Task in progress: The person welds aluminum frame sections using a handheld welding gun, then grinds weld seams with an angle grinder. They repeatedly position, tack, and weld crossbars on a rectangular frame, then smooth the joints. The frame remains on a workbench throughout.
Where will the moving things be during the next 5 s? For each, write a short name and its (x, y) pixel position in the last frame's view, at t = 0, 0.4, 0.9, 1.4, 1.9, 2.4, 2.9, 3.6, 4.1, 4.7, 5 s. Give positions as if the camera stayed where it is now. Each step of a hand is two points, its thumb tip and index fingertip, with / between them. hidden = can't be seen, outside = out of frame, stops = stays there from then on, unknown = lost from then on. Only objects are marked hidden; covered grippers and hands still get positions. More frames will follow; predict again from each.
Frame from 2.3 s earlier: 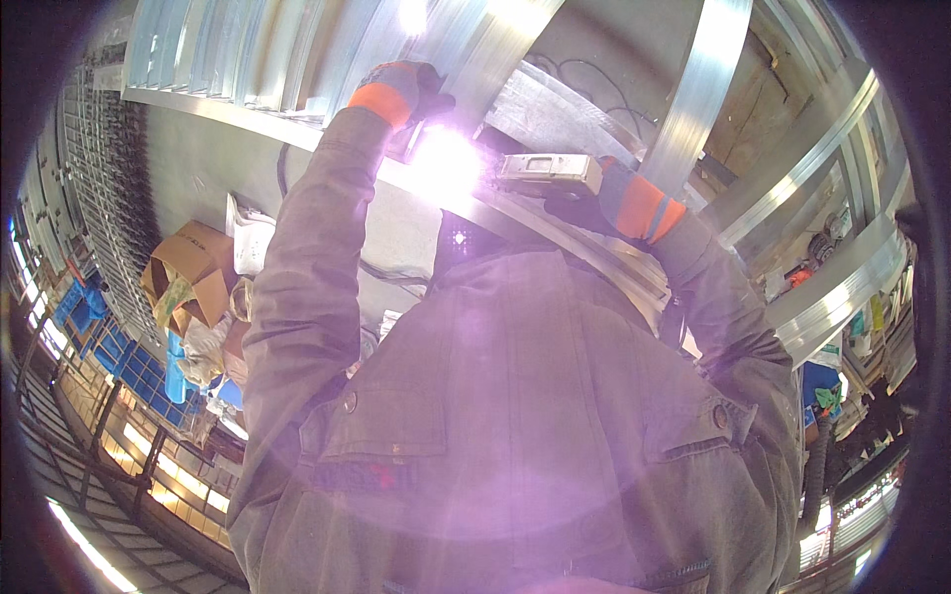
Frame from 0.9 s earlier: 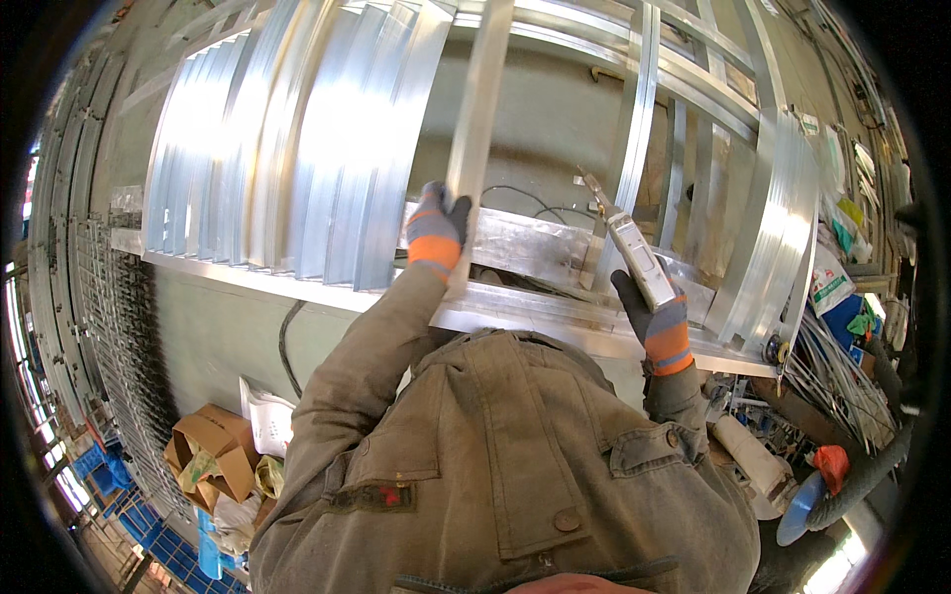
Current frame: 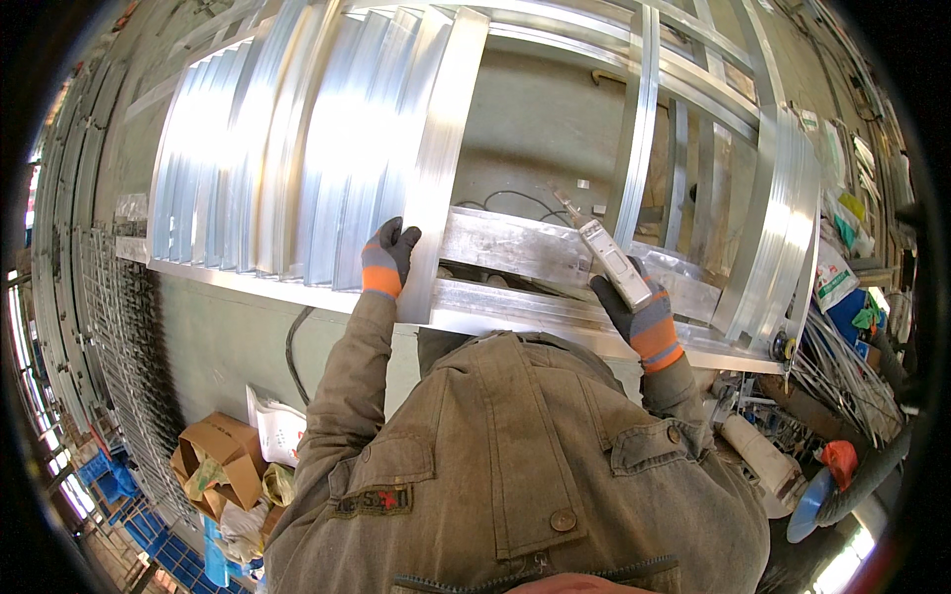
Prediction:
handheld welding gun: (612, 261) (606, 261) (604, 260) (603, 260) (594, 246) (542, 236) (565, 199) (472, 253) (472, 277) stops
aluminum slat: (441, 151) (440, 149) (440, 147) (441, 146) (439, 170) (445, 175) (441, 181) stops
left hand: (417, 230)/(401, 221) (419, 224)/(404, 216) (420, 223)/(406, 215) (420, 222)/(406, 215) (426, 220)/(408, 214) (435, 222)/(417, 215) (430, 227)/(410, 224) stops
right hand: (597, 285)/(606, 260) (591, 285)/(604, 261) (588, 286)/(602, 260) (588, 284)/(600, 260) (582, 275)/(585, 245) (539, 271)/(534, 242) (557, 239)/(556, 219) (483, 278)/(468, 255) (490, 292)/(489, 279) stops

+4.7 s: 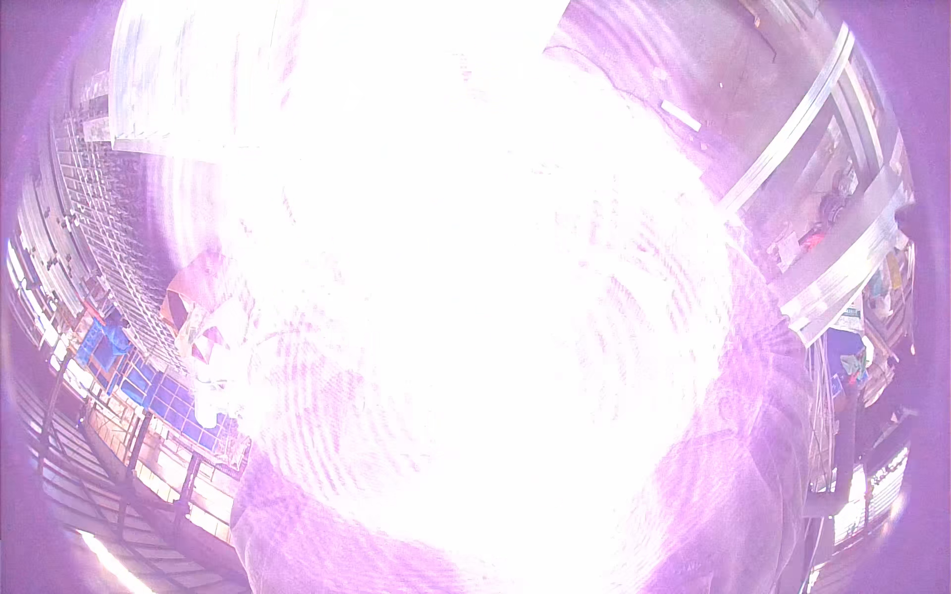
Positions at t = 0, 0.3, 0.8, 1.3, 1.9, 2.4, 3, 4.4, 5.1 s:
handheld welding gun: (534, 191) (532, 191) (539, 190) (548, 191) (557, 193) (570, 195) (739, 298) (724, 320) (717, 325)
aluminum slat: (513, 42) (512, 43) (514, 44) (515, 45) (517, 46) (515, 50) (618, 54) (634, 94) (634, 94)
aluminum slat: (802, 119) (802, 119) (802, 119) (802, 119) (802, 119) (802, 119) (802, 119) (740, 79) (686, 32)
left hand: (481, 99)/(445, 90) (487, 102)/(450, 89) (485, 100)/(448, 91) (482, 98)/(445, 88) (479, 98)/(448, 83) (480, 91)/(444, 81) (549, 114)/(522, 86) (635, 190)/(602, 106) (580, 113)/(558, 87)
right hand: (557, 223)/(554, 192) (556, 221)/(553, 191) (570, 214)/(568, 185) (579, 213)/(577, 185) (588, 215)/(585, 185) (603, 217)/(602, 186) (711, 301)/(736, 292) (701, 333)/(724, 322) (693, 337)/(719, 324)

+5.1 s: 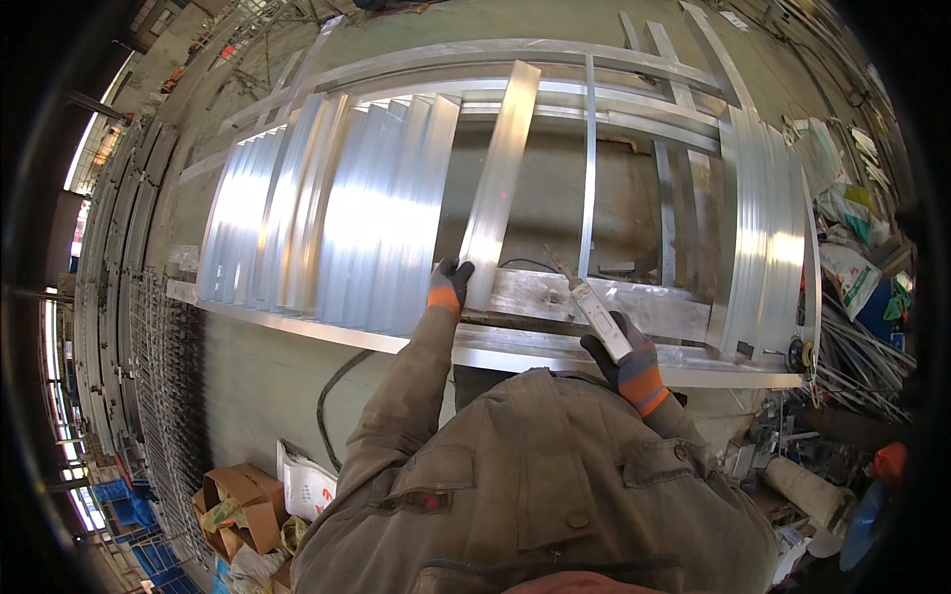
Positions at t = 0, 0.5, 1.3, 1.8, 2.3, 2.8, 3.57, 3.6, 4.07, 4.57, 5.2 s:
handheld welding gun: (599, 319) (593, 321) (588, 320) (587, 319) (583, 317) (570, 301) (503, 256) (500, 258) (478, 291) (476, 302) (477, 311)
aluminum slat: (499, 181) (460, 216) (459, 215) (456, 215) (456, 214) (455, 233) (446, 243) (445, 243) stops
left hand: (470, 265)/(461, 259) (442, 314)/(436, 307) (441, 307)/(434, 302) (438, 307)/(430, 301) (436, 307)/(428, 301) (444, 295)/(436, 296) (444, 301)/(432, 306) stops
right hand: (587, 342)/(601, 319) (581, 342)/(593, 320) (577, 341)/(591, 318) (575, 341)/(589, 319) (571, 340)/(587, 320) (558, 327)/(562, 299) (503, 279)/(497, 265) (501, 281)/(495, 268) (486, 308)/(473, 299) (483, 318)/(473, 308) (486, 326)/(476, 313)

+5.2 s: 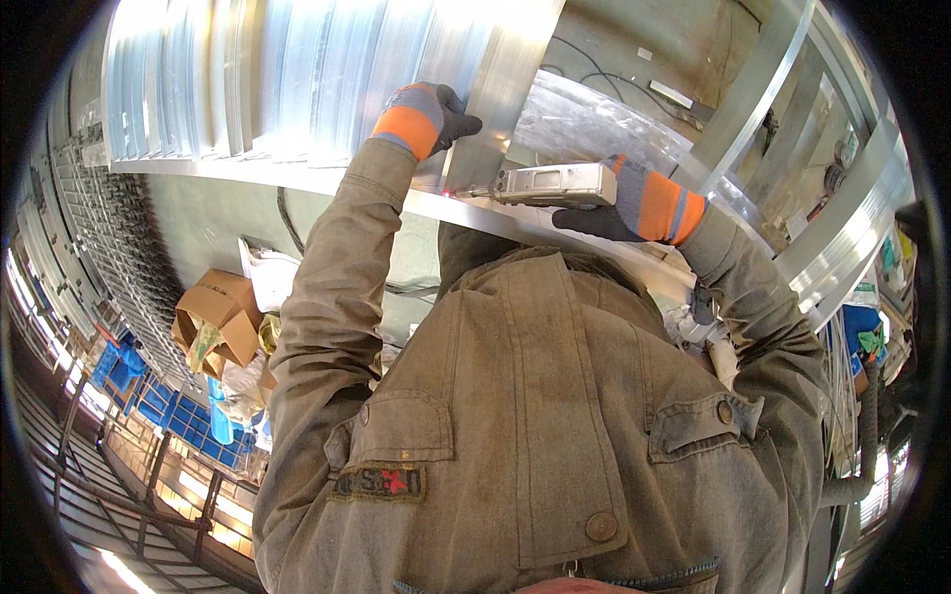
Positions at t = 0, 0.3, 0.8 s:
right hand: (566, 220)/(548, 183) (574, 213)/(561, 179) (591, 208)/(585, 179)

